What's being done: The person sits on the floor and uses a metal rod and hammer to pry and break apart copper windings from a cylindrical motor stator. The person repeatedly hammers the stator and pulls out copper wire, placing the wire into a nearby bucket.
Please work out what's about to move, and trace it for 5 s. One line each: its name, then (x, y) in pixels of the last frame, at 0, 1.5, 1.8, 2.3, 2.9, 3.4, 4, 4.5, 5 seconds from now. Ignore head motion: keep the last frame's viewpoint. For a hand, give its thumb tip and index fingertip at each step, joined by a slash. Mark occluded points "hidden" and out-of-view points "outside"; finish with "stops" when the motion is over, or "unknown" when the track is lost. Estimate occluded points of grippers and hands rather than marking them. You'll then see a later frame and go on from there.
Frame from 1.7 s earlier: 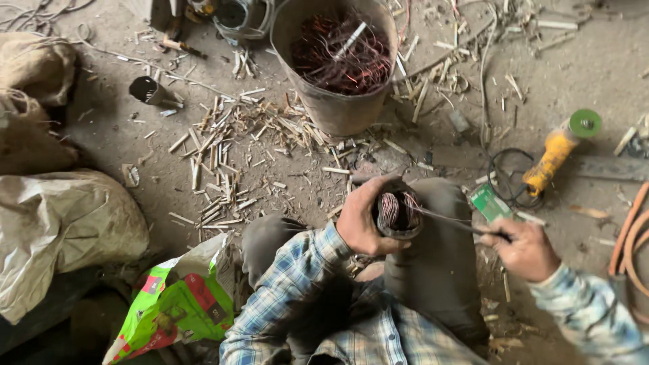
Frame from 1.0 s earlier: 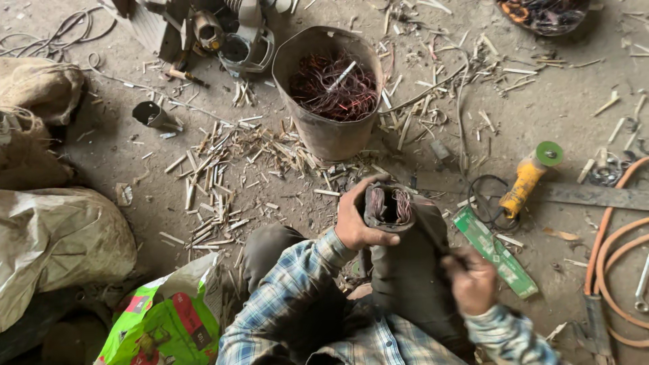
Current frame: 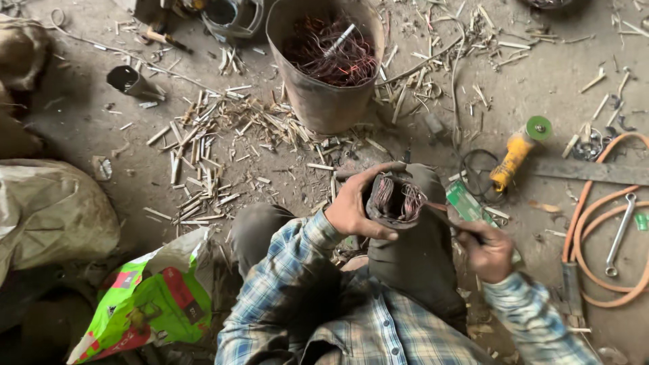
cylindrical motor stator with copper windings: (394, 202) (389, 236) (394, 242) (406, 243) (412, 243) (399, 238) (391, 232) (403, 220) (369, 198)
long thin metal rod: (446, 211) (505, 262) (483, 266) (489, 262) (495, 265) (463, 252) (469, 245) (540, 229) (456, 121)
left hand: (390, 240)/(399, 167) (392, 259)/(389, 206) (394, 264)/(394, 212) (408, 259)/(406, 212) (413, 262)/(411, 212) (407, 252)/(395, 207) (397, 260)/(391, 197) (415, 255)/(393, 184) (392, 221)/(350, 177)
right hand: (462, 233)/(460, 226) (558, 269)/(555, 253) (519, 277)/(524, 267) (546, 292)/(540, 269) (558, 292)/(546, 268) (496, 263)/(494, 257) (492, 252)/(495, 242) (534, 254)/(541, 251) (423, 136)/(418, 134)

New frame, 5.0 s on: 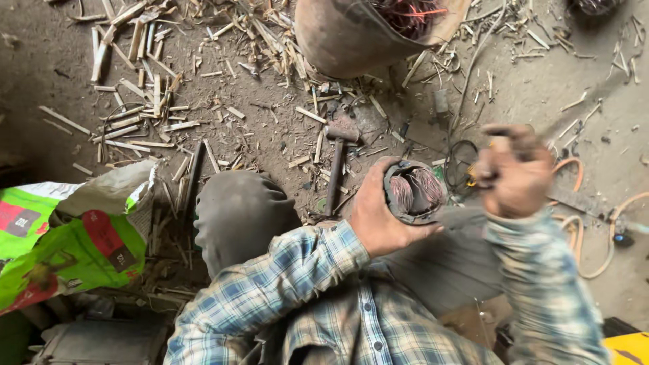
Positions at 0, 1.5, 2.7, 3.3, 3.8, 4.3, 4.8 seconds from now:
cylindrical motor stator with copper windings: (415, 193) (434, 208) (440, 186) (452, 193) (451, 198) (527, 181) (499, 181)
long thin metal rod: (553, 137) (441, 130) (512, 132) (531, 158) (504, 187) (541, 182) (475, 180)
left hand: (436, 227)/(395, 158) (446, 259)/(427, 167) (435, 233)/(428, 156) (423, 229)/(436, 169) (406, 223)/(441, 177) (470, 215)/(472, 164) (516, 209)/(528, 187)
right hand: (497, 136)/(491, 131) (467, 175)/(426, 175) (501, 171)/(464, 155) (500, 233)/(490, 164) (439, 254)/(520, 175) (588, 189)/(524, 153) (531, 151)/(468, 158)

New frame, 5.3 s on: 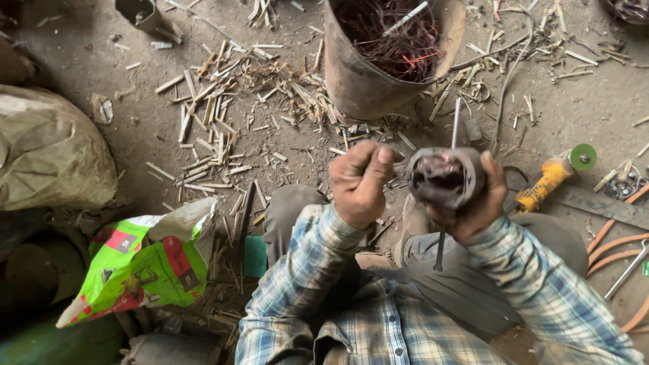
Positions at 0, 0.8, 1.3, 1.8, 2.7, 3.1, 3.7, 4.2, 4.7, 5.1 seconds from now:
cylindrical motor stator with copper windings: (445, 177) (430, 176) (434, 179) (418, 167) (396, 152) (394, 161) (386, 159) (383, 152) (384, 152) (397, 167)
long thin metal rod: (447, 185) (436, 192) (435, 186) (445, 128) (502, 222) (468, 214) (463, 186) (445, 194) (448, 195) (446, 202)
left hand: (383, 152)/(393, 169) (412, 174)/(406, 160) (413, 183)/(411, 171) (382, 148)/(405, 135) (365, 144)/(377, 114) (358, 148)/(382, 122) (354, 145)/(381, 129) (349, 137)/(362, 118) (352, 138)/(366, 118) (368, 147)/(388, 133)
right hand: (493, 147)/(429, 158) (459, 152)/(422, 168) (464, 153)/(424, 171) (391, 189)/(444, 138) (485, 215)/(478, 197) (461, 214)/(455, 198) (455, 195)/(442, 175) (435, 190)/(440, 182) (441, 193)/(445, 185) (440, 201)/(444, 194)

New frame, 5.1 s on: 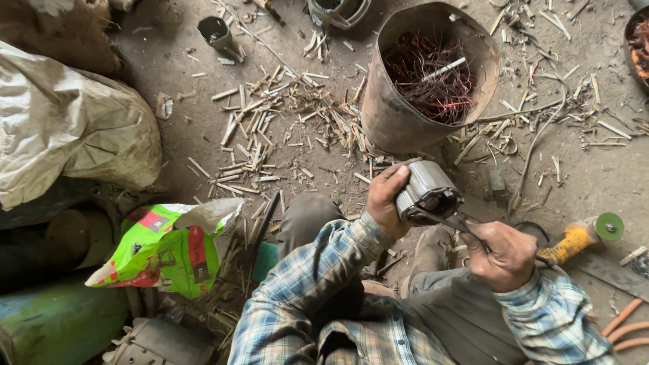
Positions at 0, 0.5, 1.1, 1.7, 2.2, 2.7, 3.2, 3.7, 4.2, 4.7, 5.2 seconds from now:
cylindrical motor stator with copper windings: (427, 193) (414, 208) (418, 222) (411, 207) (386, 224) (389, 217) (325, 199) (322, 204) (320, 205) (319, 203) (314, 207)
long thin metal rod: (472, 233) (485, 231) (473, 239) (464, 285) hidden hidden hidden hidden hidden hidden hidden
metal hammer with cylindrical head: (384, 258) (384, 258) (384, 258) (384, 258) (384, 258) (384, 258) (384, 258) (405, 248) (369, 210) (346, 195) (342, 195)
left hand: (403, 169)/(422, 161) (392, 180)/(412, 185) (413, 189)/(428, 208) (382, 180)/(402, 172) (356, 219)/(362, 194) (357, 242)/(349, 205) (328, 219)/(323, 187) (323, 219)/(314, 192) (325, 216)/(307, 193) (325, 216)/(306, 192) (319, 220)/(302, 195)
right hand: (466, 232)/(471, 224) (463, 232)/(460, 218) (449, 260)/(441, 257) (470, 290)/(460, 279) (432, 236)/(439, 176) (375, 241)/(404, 189) (354, 223)/(369, 187) (394, 253)/(411, 248) (370, 216)/(373, 203) (349, 205)/(349, 188) (344, 202)/(344, 188)

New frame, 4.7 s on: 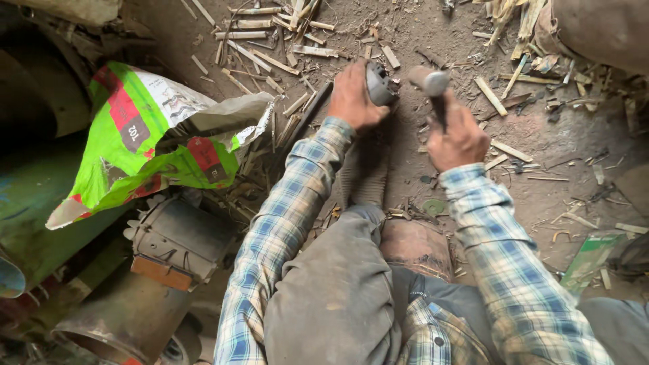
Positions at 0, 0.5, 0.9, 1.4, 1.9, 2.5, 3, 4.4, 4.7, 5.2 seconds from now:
cylindrical motor stator with copper windings: (379, 84) (370, 93) (367, 96) (363, 91) (361, 95) (379, 130) (379, 178) (395, 144) (368, 118) (371, 128)
metal hammer with cylindrical head: (437, 99) (431, 99) (439, 136) (443, 131) (434, 139) (468, 142) (471, 133) (471, 133) (462, 150) (470, 155)
left hand: (385, 109)/(361, 56) (374, 116)/(355, 65) (373, 122)/(354, 70) (365, 120)/(356, 70) (362, 124)/(360, 70) (365, 133)/(387, 103) (377, 177)/(397, 165) (392, 171)/(397, 115) (371, 132)/(356, 97) (372, 156)/(359, 102)
right hand: (434, 113)/(449, 85) (430, 109)/(439, 83) (433, 137)/(439, 117) (432, 129)/(434, 109) (415, 128)/(416, 118) (457, 139)/(476, 114) (399, 182)/(394, 147) (422, 147)/(429, 107) (454, 147)/(479, 136) (525, 158)/(537, 165)

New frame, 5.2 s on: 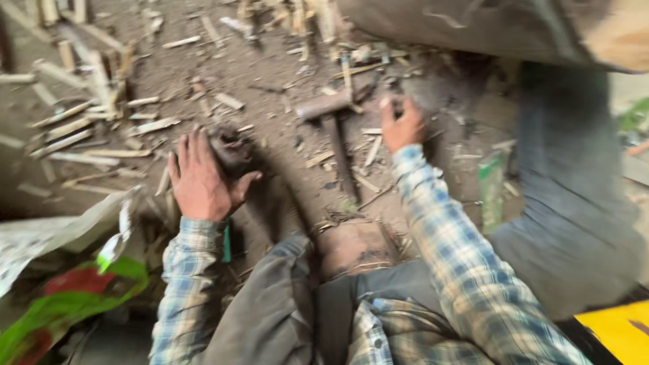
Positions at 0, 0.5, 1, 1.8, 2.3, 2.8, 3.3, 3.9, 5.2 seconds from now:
cylindrical motor stator with copper windings: (231, 150) (232, 158) (232, 140) (227, 142) (227, 141) (233, 144) (235, 142) (236, 144) (227, 131)
long thin metal rod: hidden hidden (420, 107) (328, 130) (289, 162) (282, 165) (278, 167) (278, 170) (265, 153)
left hand: (250, 174)/(202, 133) (240, 185)/(211, 144) (242, 169)/(211, 123) (234, 164)/(206, 123) (230, 163)/(204, 122) (234, 164)/(209, 123) (228, 151)/(206, 121) (226, 149)/(209, 128) (223, 133)/(198, 114)
right hand: (385, 102)/(398, 102) (567, 21)/(578, 20) (403, 110)/(413, 103) (351, 160)/(334, 156) (323, 190)/(317, 175) (319, 195)/(310, 187) (316, 204)/(305, 190) (309, 204)/(297, 181) (301, 179)/(290, 167)

